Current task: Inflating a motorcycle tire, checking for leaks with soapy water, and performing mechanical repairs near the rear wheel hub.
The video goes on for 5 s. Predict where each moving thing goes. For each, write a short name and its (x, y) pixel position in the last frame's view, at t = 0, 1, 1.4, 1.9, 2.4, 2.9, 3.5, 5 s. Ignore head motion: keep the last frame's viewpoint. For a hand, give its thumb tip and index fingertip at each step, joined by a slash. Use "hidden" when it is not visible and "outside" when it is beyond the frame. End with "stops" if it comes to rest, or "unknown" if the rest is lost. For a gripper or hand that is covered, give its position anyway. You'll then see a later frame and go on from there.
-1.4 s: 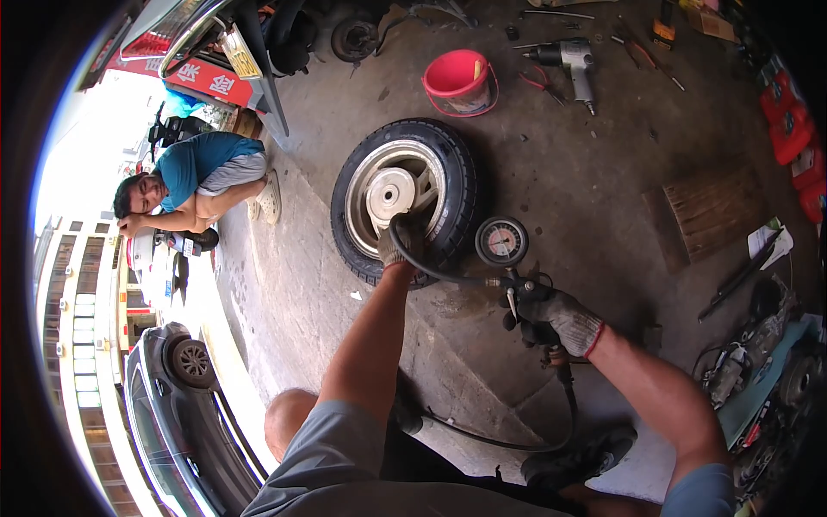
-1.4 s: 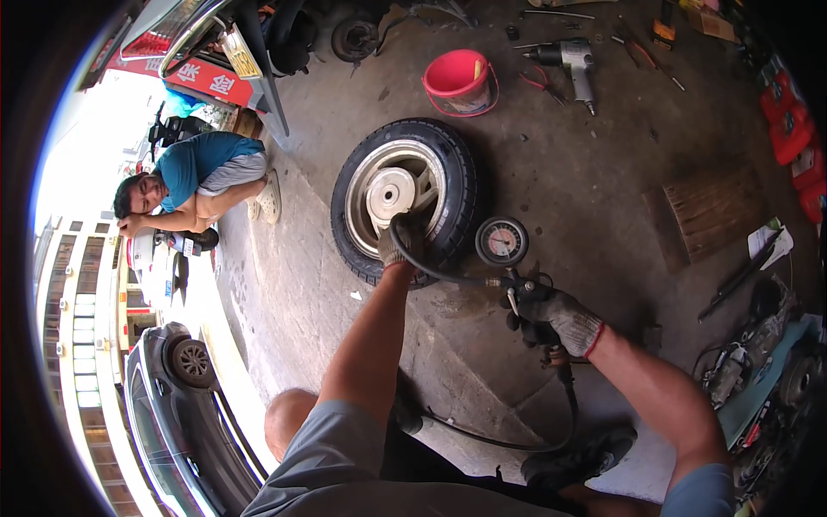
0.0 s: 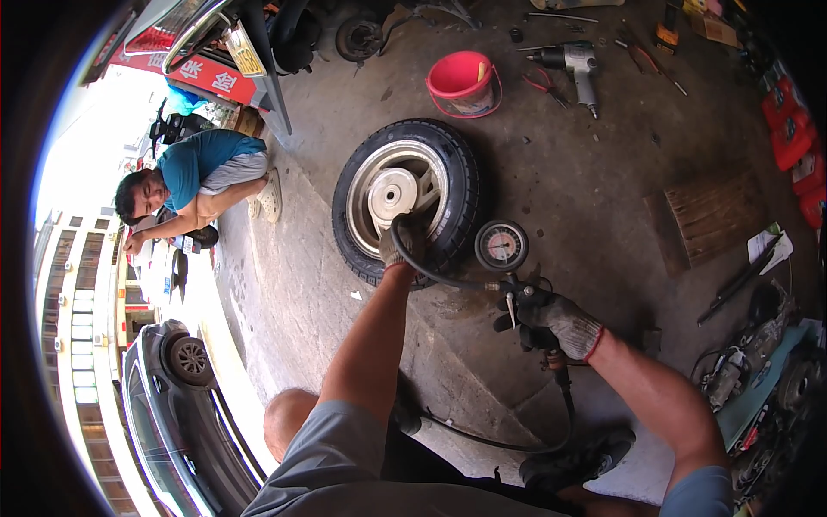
tire inflator with pressure gauge: (512, 286) (514, 284) (514, 285) (515, 283) (608, 252) (650, 246) (644, 238) hidden
black air supply hose: (549, 450) (549, 450) (549, 450) (549, 450) (558, 447) (536, 426) (544, 436) (564, 375)
left hand: (419, 220)/(415, 219) (419, 219)/(416, 219) (422, 220)/(416, 221) (419, 212)/(418, 208) (538, 296)/(549, 295) (600, 308)/(602, 308) (581, 321)/(585, 318) (499, 305)/(494, 310)
right hand: (521, 310)/(505, 301) (523, 296)/(505, 303) (521, 302)/(506, 303) (522, 299)/(507, 299) (613, 269)/(590, 264) (630, 265)/(621, 258) (625, 256)/(623, 253) unknown

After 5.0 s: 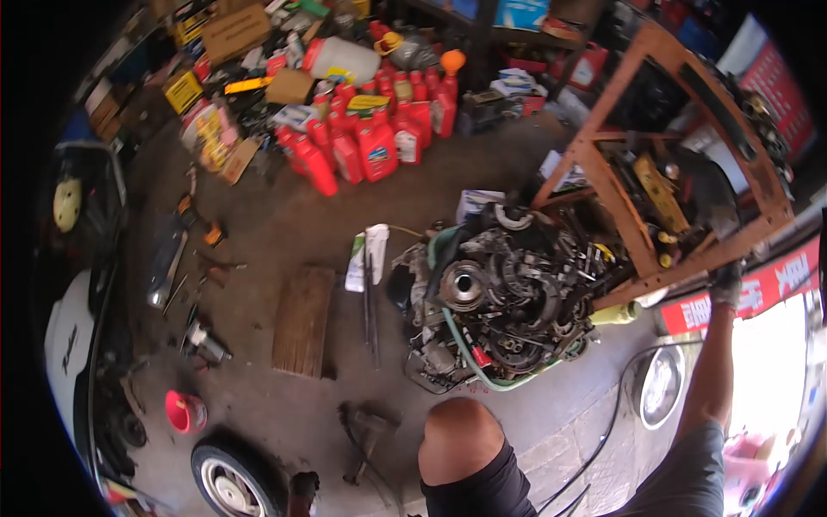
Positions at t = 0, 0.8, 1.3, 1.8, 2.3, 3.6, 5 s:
black air supply hose: (372, 472) (354, 512) stops
wooden-handled brush: (181, 403) (181, 403) (181, 403) (177, 408) (183, 473) (189, 474) (175, 401)
left hand: (317, 482)/(320, 485) outside outside outside outside stops
right hand: (737, 254)/(733, 253) (497, 287)/(496, 292) (212, 368)/(211, 360) (184, 404)/(184, 396) (183, 461)/(182, 456) (191, 464)/(189, 461) (177, 401)/(178, 392)

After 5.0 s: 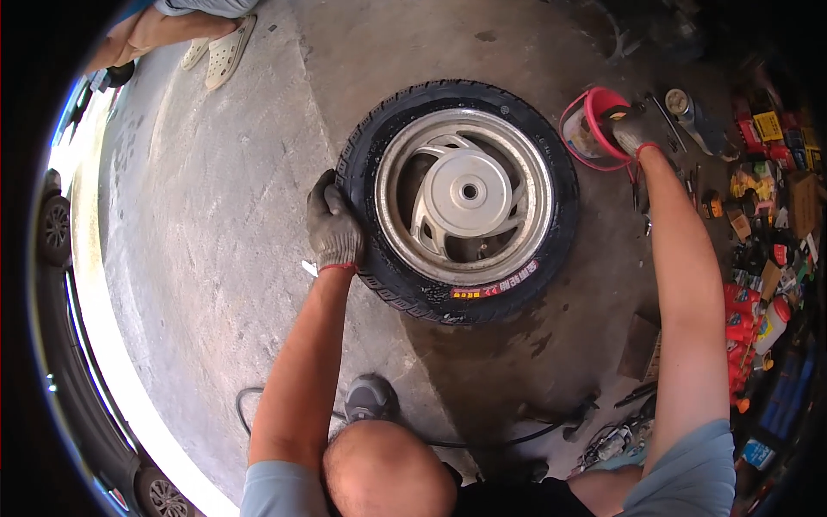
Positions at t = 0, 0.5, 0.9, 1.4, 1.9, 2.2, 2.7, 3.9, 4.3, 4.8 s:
wooden-handled brush: (616, 116) (546, 258) (570, 252) (513, 251) (573, 238) (648, 138) (642, 124) (615, 143) stops
right hand: (609, 114)/(613, 118) (584, 254)/(577, 253) (592, 249)/(592, 246) (516, 261)/(510, 251) (597, 235)/(594, 227) (657, 137)/(656, 134) (653, 122)/(654, 119) (631, 157)/(624, 155) (596, 217)/(598, 216) (624, 224)/(625, 227)

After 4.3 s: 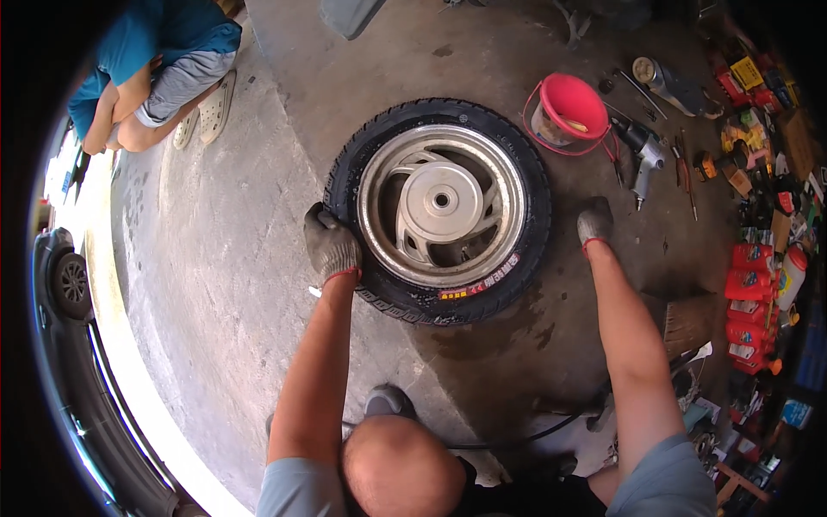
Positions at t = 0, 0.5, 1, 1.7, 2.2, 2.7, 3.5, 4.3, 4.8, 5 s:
small valve cap: hidden hidden (606, 218) (469, 245) (462, 250) hidden hidden hidden hidden hidden
right hand: (582, 202)/(585, 201) (616, 205)/(618, 208) (597, 218)/(599, 213) (478, 242)/(477, 231) (468, 248)/(473, 243) (470, 251)/(475, 248) (472, 252)/(475, 249) (465, 250)/(471, 255) stops

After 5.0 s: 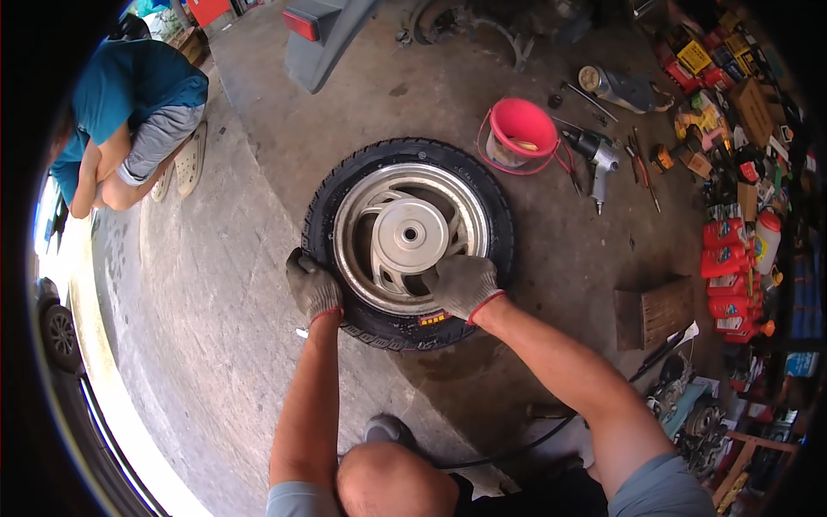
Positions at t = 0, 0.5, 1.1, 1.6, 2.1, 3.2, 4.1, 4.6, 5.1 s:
scooter wheel with black tire: (408, 243) (407, 242) (412, 239) (413, 243) (342, 260) (267, 334) stops
red plastic bucket: (519, 133) (519, 133) (519, 133) (519, 133) (519, 133) (519, 133) (698, 226) (703, 214) (703, 214)
orange-handled pliers: (637, 163) (637, 163) (637, 163) (637, 163) (637, 163) (637, 163) (637, 163) (636, 164) (666, 187)
left hand: (302, 256)/(298, 252) (300, 257)/(296, 252) (429, 346)/(420, 296) (438, 352)/(447, 270) (302, 359)/(339, 310) (223, 394)/(216, 376) (559, 184)/(564, 159) (560, 199)/(562, 168) (588, 184)/(577, 172)
right hand: (434, 277)/(443, 278) (433, 269)/(442, 275) (438, 269)/(441, 268) (532, 323)/(531, 318) (440, 320)/(454, 300) (553, 162)/(548, 128) (701, 244)/(701, 239) (646, 189)/(648, 191) (663, 204)/(661, 216)

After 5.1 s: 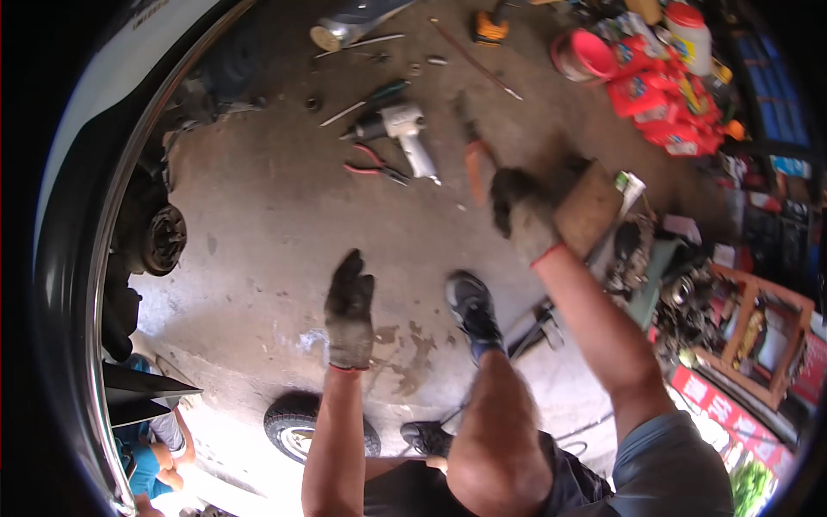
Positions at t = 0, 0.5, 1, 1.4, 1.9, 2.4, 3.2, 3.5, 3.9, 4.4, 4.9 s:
orange-handled pliers: (476, 155) (369, 478) (431, 500) (476, 510) (525, 516) (539, 485) (597, 492) (686, 493) outside outside (317, 240)
T-handle socket wrench: hidden hidden hidden hidden hidden hidden (791, 395) (813, 355) outside outside (327, 480)
left hand: (366, 284)/(356, 258) (385, 491)/(381, 498) outside outside outside/(550, 513) (548, 513)/(551, 507) (604, 514)/(603, 515) (690, 507)/(691, 484) outside outside outside
right hand: (485, 176)/(490, 192) outside (761, 431)/(760, 429) (800, 359)/(797, 358) (795, 378)/(796, 374) (779, 355)/(774, 358) (790, 385)/(782, 392) (796, 378)/(798, 369) (740, 486)/(739, 485) outside (311, 249)/(318, 247)

